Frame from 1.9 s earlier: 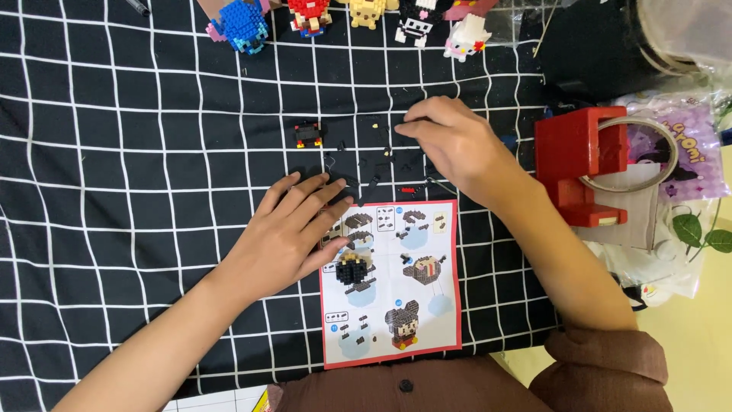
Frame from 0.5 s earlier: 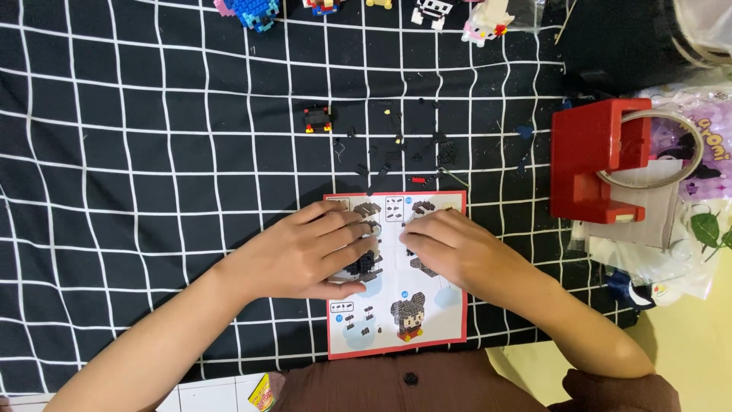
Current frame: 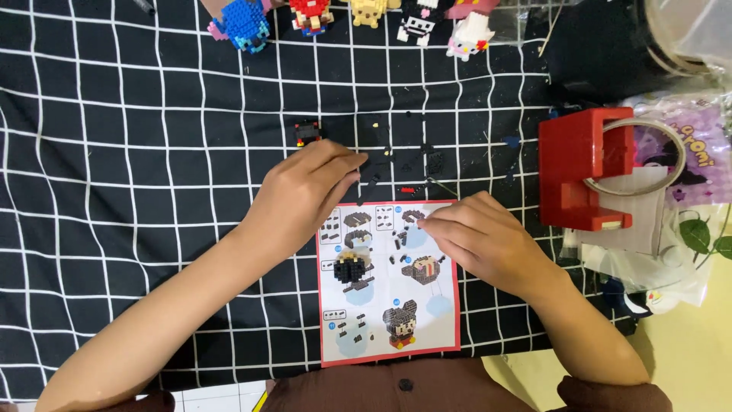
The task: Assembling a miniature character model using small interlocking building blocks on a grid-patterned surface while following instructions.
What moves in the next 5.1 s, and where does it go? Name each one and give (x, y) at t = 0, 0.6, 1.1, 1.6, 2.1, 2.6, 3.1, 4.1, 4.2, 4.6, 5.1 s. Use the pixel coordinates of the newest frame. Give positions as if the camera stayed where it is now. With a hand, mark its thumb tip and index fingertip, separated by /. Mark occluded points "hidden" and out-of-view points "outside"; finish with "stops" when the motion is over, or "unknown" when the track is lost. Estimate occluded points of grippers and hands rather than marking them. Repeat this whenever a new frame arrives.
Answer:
left hand: (358, 173)/(364, 163) (373, 188)/(381, 188) (386, 241)/(388, 241) (375, 267)/(365, 234) (365, 278)/(357, 240) (357, 275)/(351, 243) (353, 276)/(351, 244) (371, 297)/(366, 229) stops
right hand: (432, 232)/(421, 230) (454, 165)/(449, 159) (433, 157)/(434, 152) (427, 235)/(414, 232) (387, 242)/(380, 241) (447, 206)/(446, 201) (447, 193)/(445, 190) (408, 249)/(400, 228) (405, 250)/(397, 227) (403, 251)/(390, 220) (432, 199)/(420, 185)

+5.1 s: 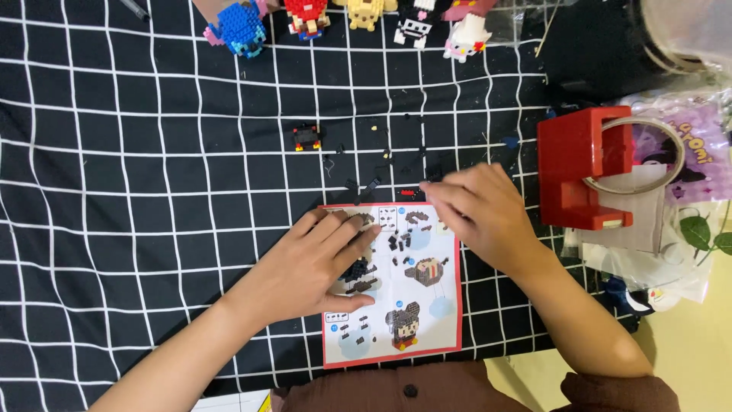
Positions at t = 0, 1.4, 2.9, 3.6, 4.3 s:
right hand: (434, 201)/(422, 188) (399, 171)/(396, 176) (463, 191)/(446, 189) (453, 174)/(436, 167) (435, 233)/(436, 235)

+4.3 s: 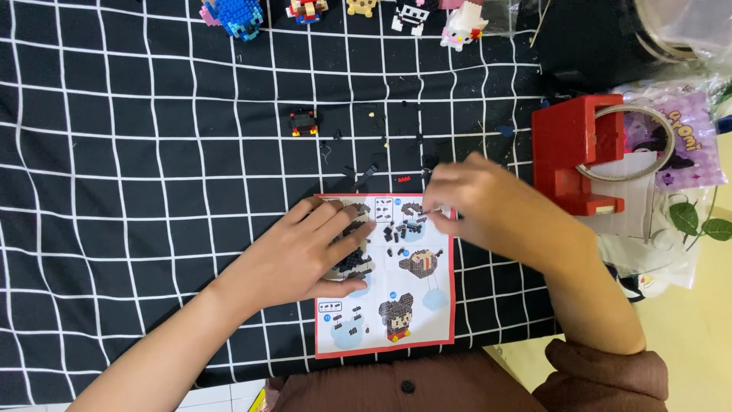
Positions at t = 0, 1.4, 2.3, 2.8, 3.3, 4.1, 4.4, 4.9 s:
black brick model head: (350, 260) (350, 260) (350, 260) (346, 257) (344, 256) (348, 250) (349, 247) (350, 236)
bunch of small black bricks: (400, 231) (400, 231) (400, 231) (400, 231) (400, 231) (385, 277) stops
left hand: (366, 286)/(370, 223) (364, 287)/(370, 224) (364, 285)/(369, 225) (354, 277)/(356, 243) (352, 287)/(353, 249) (357, 277)/(356, 249) (359, 270)/(357, 242) (360, 254)/(356, 232)
right hand: (432, 220)/(433, 221) (451, 159)/(440, 150) (437, 169)/(438, 174) (430, 225)/(442, 235) (404, 262)/(398, 214) (386, 294)/(378, 290) (449, 238)/(435, 234) (411, 235)/(384, 229)

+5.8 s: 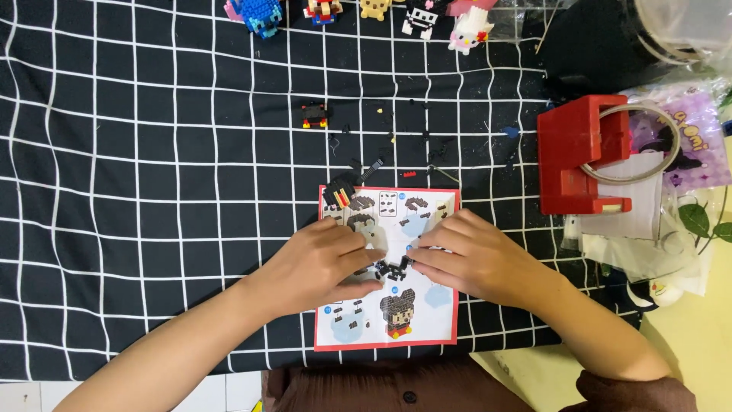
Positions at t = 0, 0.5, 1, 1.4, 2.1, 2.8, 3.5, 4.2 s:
left hand: (380, 282)/(374, 260) (381, 280)/(376, 265) (374, 278)/(370, 267) (375, 276)/(371, 267) (376, 269)/(377, 268) (378, 268)/(388, 260) (407, 276)/(396, 274) (411, 279)/(407, 281)
right hand: (421, 269)/(415, 260) (412, 271)/(414, 266) (411, 277)/(410, 272) (402, 281)/(400, 278) (403, 278)/(400, 278) (432, 250)/(417, 249) (452, 243)/(438, 231) (459, 238)/(448, 224)

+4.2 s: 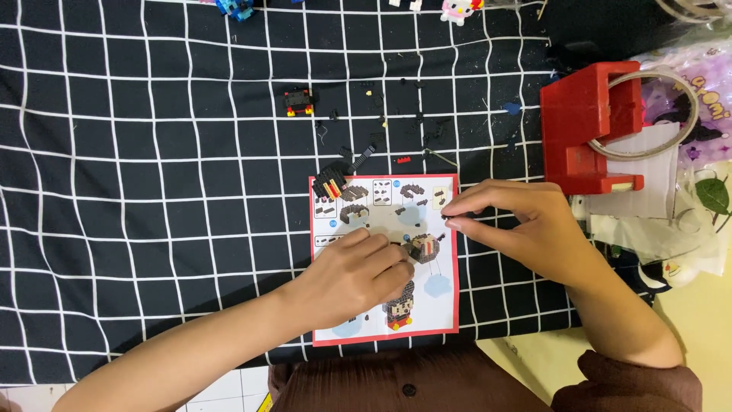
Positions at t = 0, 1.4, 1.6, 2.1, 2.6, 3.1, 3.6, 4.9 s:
small black brick: hidden (406, 253) (406, 253) (406, 257) (405, 258) (404, 261) (386, 226) (381, 224)
left hand: (408, 271)/(404, 272) (405, 258)/(409, 244) (403, 267)/(405, 248) (403, 267)/(405, 252) (400, 271)/(400, 260) (401, 278)/(399, 265) (381, 228)/(387, 226) (374, 280)/(372, 254)
right hand: (456, 226)/(444, 212) (414, 257)/(410, 253) (415, 256)/(408, 250) (415, 258)/(416, 254) (419, 263)/(424, 261) (419, 265)/(424, 265) (415, 231)/(406, 226) (392, 274)/(395, 275)

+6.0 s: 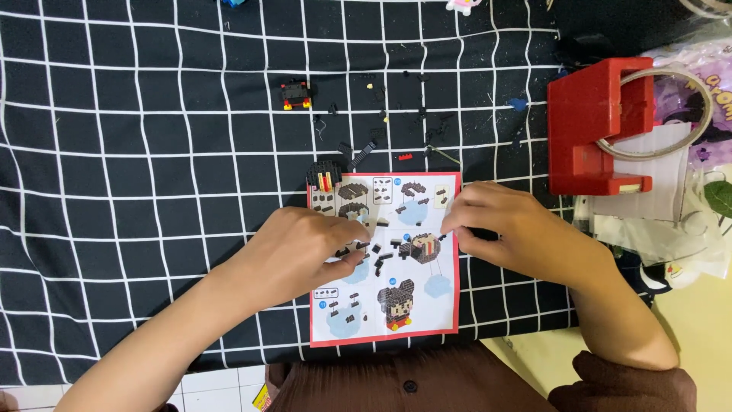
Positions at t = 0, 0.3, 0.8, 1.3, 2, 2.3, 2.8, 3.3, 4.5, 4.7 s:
left hand: (354, 251)/(362, 236) (357, 248)/(365, 241) (348, 242)/(359, 238) (368, 280)/(376, 263) (374, 276)/(380, 271) (387, 286)/(394, 286) (393, 286)/(398, 249) (393, 289)/(400, 237) (384, 289)/(386, 226) (382, 290)/(386, 226)
right hand: (453, 229)/(448, 237) (452, 236)/(444, 241) (439, 248)/(436, 249) (419, 257)/(422, 262) (454, 244)/(441, 240) (427, 270)/(411, 266) (417, 274)/(399, 272) (414, 276)/(397, 275) (402, 282)/(390, 283) (407, 288)/(394, 289)

